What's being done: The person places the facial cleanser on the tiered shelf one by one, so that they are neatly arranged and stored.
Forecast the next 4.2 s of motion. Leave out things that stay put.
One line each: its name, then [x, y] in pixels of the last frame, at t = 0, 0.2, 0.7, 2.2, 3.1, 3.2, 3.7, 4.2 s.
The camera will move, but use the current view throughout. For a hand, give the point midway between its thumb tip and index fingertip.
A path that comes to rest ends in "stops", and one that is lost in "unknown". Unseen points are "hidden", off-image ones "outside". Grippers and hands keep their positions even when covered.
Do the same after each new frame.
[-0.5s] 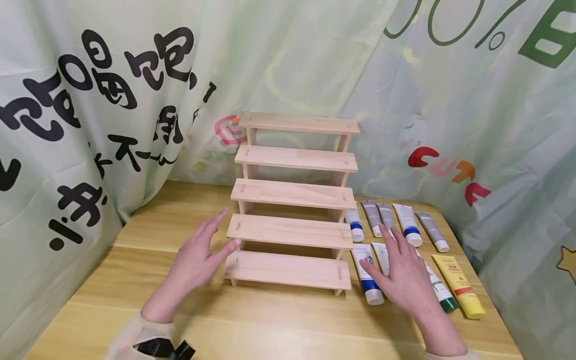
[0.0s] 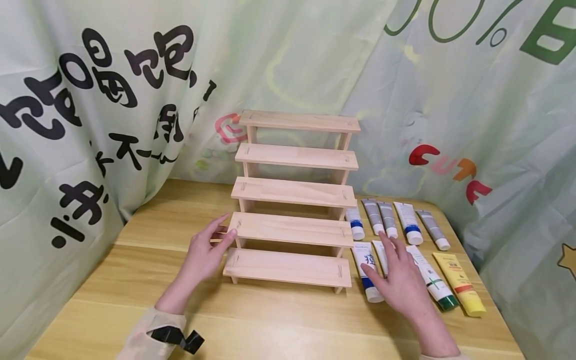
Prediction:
white cleanser tube with blue band: [382, 258] [382, 258] [382, 258] [391, 267] [401, 251] [400, 249] [402, 227] [401, 186]
right hand: [379, 248] [379, 249] [379, 252] [395, 258] [404, 243] [404, 241] [407, 219] [406, 175]

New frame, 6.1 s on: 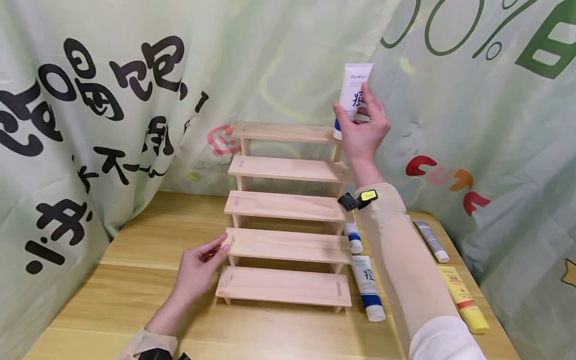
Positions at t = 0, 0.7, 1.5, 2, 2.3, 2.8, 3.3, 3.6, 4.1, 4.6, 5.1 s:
right hand: [358, 92] [350, 92] [350, 93] [353, 95] [360, 103] [370, 138] [388, 190] [387, 217] [383, 249] [375, 271] [370, 275]

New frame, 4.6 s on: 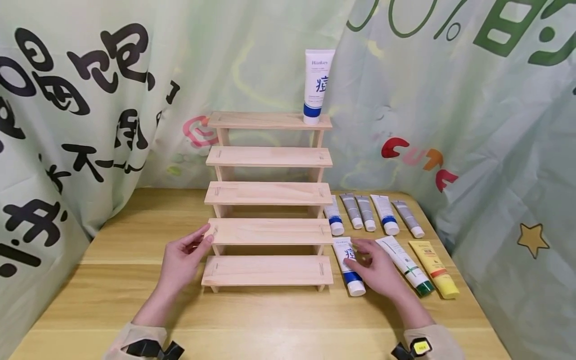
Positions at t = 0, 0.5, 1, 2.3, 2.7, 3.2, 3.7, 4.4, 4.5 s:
white cleanser tube with blue band: [348, 265] [348, 265] [348, 265] [350, 203] [336, 183] [306, 152] [290, 114] [279, 90] [275, 89]
right hand: [354, 251] [350, 256] [350, 256] [356, 196] [340, 174] [313, 144] [297, 107] [284, 85] [282, 83]

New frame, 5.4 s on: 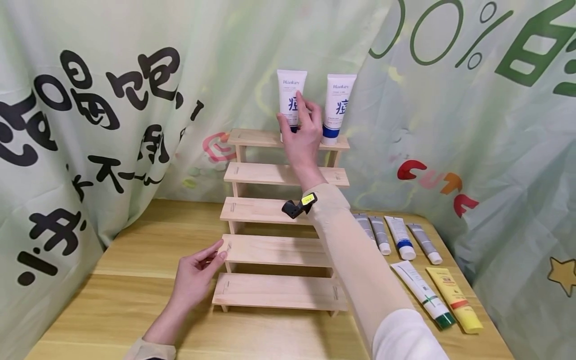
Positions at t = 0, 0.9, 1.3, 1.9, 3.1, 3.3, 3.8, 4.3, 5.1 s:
right hand: [295, 101] [294, 104] [294, 105] [304, 117] [366, 201] [382, 213] [408, 244] [420, 270] [423, 281]

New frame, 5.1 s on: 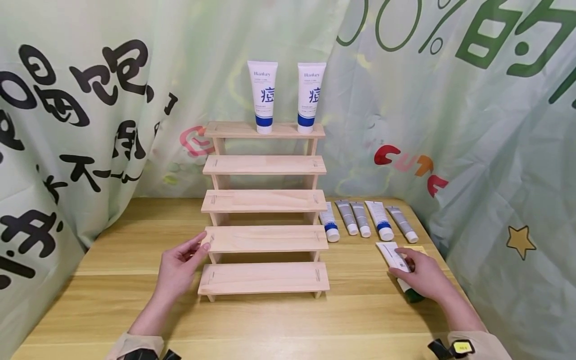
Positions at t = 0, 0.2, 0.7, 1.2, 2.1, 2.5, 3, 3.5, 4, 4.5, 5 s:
white tube with green cap: [400, 271] [399, 270] [394, 254] [385, 226] [351, 167] [338, 146] [315, 133] [301, 129] [300, 134] stops
right hand: [400, 261] [399, 260] [397, 243] [390, 215] [358, 155] [345, 134] [322, 123] [305, 123] [302, 129] stops

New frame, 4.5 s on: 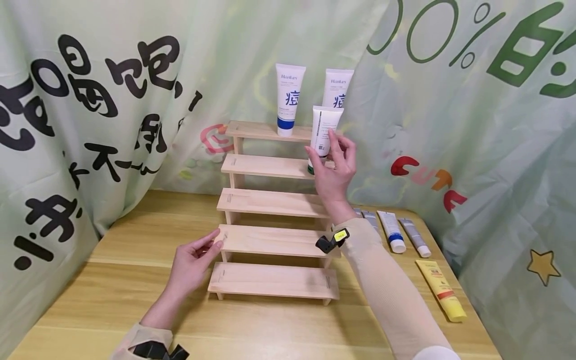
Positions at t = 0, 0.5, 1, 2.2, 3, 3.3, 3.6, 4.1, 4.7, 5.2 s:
yellow tube: [441, 290] [441, 290] [441, 290] [441, 290] [441, 290] [441, 289] [442, 290] [442, 286] [432, 243] [408, 215]
right hand: [325, 138] [324, 138] [342, 143] [416, 211] [437, 273] [440, 281] [442, 281] [444, 275] [434, 236] [408, 206]

